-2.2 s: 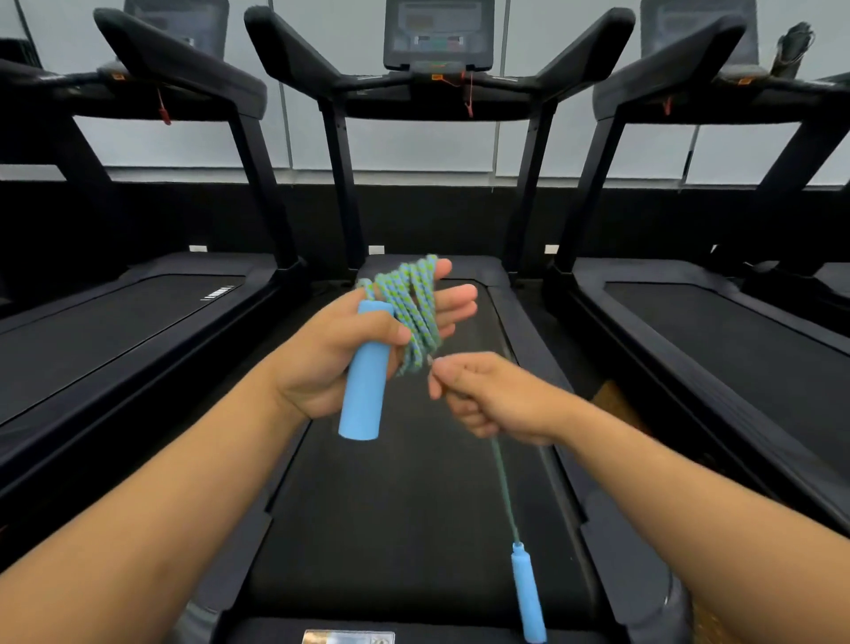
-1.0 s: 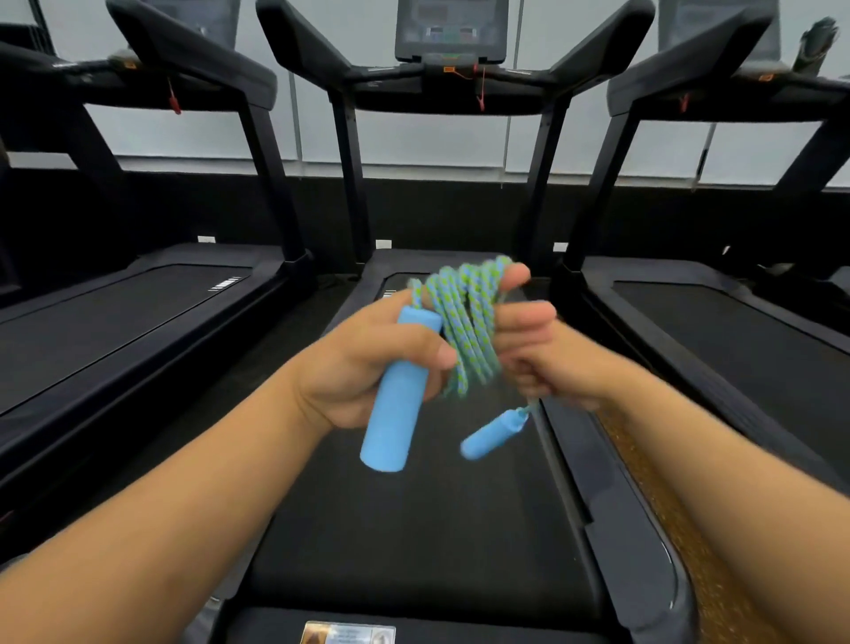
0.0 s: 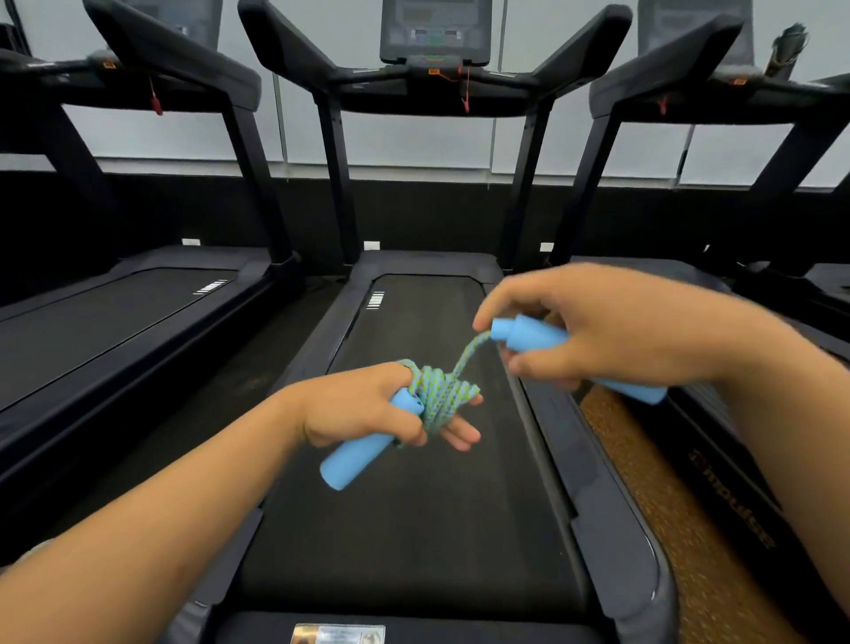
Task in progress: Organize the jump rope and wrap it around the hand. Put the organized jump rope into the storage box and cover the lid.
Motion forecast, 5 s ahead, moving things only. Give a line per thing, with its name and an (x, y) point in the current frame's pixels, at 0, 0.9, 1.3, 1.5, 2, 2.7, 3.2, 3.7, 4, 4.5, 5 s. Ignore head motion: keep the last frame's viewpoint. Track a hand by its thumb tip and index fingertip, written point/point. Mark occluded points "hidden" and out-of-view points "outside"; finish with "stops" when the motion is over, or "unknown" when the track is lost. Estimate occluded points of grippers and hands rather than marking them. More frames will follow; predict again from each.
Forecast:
green jump rope with blue handles: (436, 396) (418, 345) (418, 373) (416, 375) (428, 370) (410, 371) (327, 384) (148, 461) (35, 541) (13, 626) outside
left hand: (416, 435)/(463, 420) (423, 292)/(439, 315) (432, 336)/(429, 365) (425, 339)/(409, 375) (434, 356)/(435, 361) (412, 349)/(420, 355) (324, 355)/(345, 362) (177, 483)/(182, 460) (61, 573)/(73, 548) outside outside
right hand: (510, 370)/(479, 337) (460, 326)/(409, 332) (427, 363)/(396, 371) (415, 381)/(394, 376) (432, 367)/(431, 361) (397, 359)/(389, 353) (313, 382)/(318, 369) (149, 467)/(160, 460) (41, 544)/(56, 541) (11, 630)/outside (50, 595)/(83, 574)

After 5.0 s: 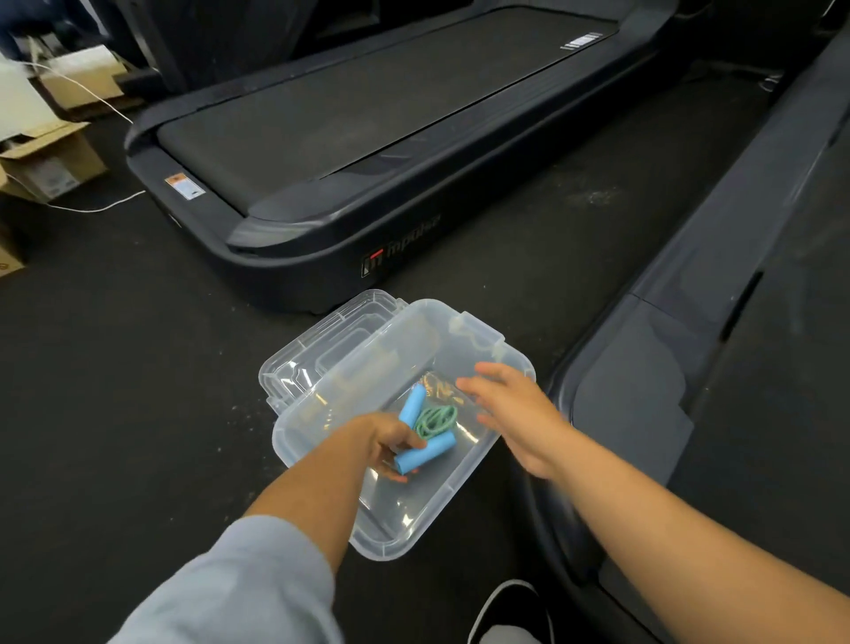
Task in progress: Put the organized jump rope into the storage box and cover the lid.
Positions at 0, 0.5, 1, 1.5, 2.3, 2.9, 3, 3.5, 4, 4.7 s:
green jump rope with blue handles: (429, 425) (413, 436) (406, 444) (406, 444) (406, 444) (406, 444) (406, 444) hidden hidden hidden
clear plastic lid with white handle: (332, 352) (332, 352) (332, 352) (334, 354) (244, 401) (374, 420) (379, 435) (403, 423) (404, 420) (374, 415)
clear plastic storage box: (404, 425) (404, 425) (404, 425) (404, 425) (404, 425) (404, 425) (404, 425) (404, 425) (401, 434) (375, 426)
left hand: (422, 453)/(415, 448) (420, 465)/(383, 436) (245, 360)/(247, 370) (293, 417)/(290, 423) (195, 468)/(174, 458) (206, 515)/(217, 490) (226, 520)/(235, 504) (283, 509)/(292, 485) (327, 492)/(344, 485) (289, 478)/(295, 479)
right hand: (454, 381)/(470, 364) (453, 412)/(458, 400) (453, 429)/(453, 416) (451, 425)/(451, 416) (441, 414)/(445, 416) (520, 285)/(452, 326) (496, 312)/(467, 331) (507, 353)/(505, 346) (487, 340)/(496, 327) (454, 338)/(457, 354)

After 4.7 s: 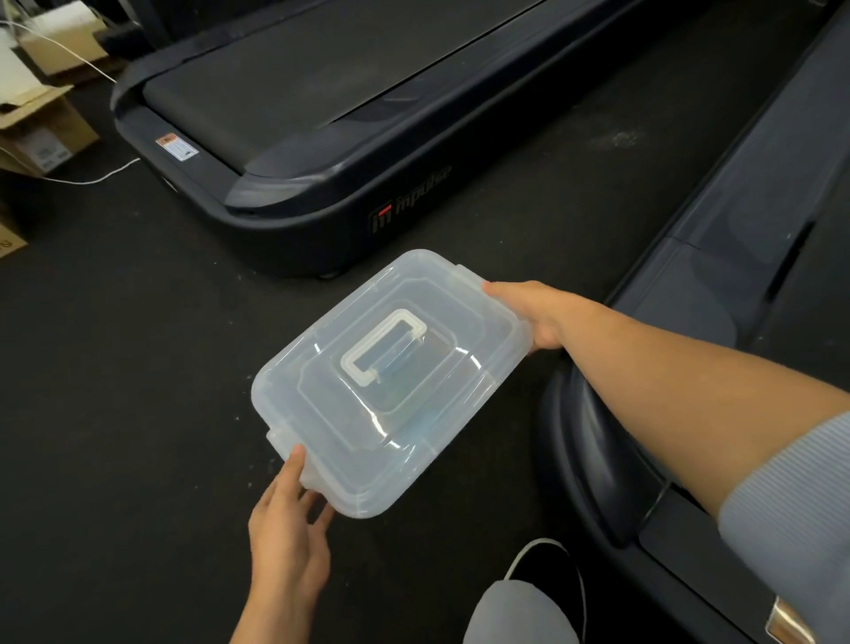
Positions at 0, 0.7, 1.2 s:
left hand: (307, 446)/(314, 446) (296, 444)/(288, 433) (293, 449)/(295, 430)
right hand: (475, 295)/(478, 312) (488, 290)/(492, 307) (484, 283)/(482, 295)

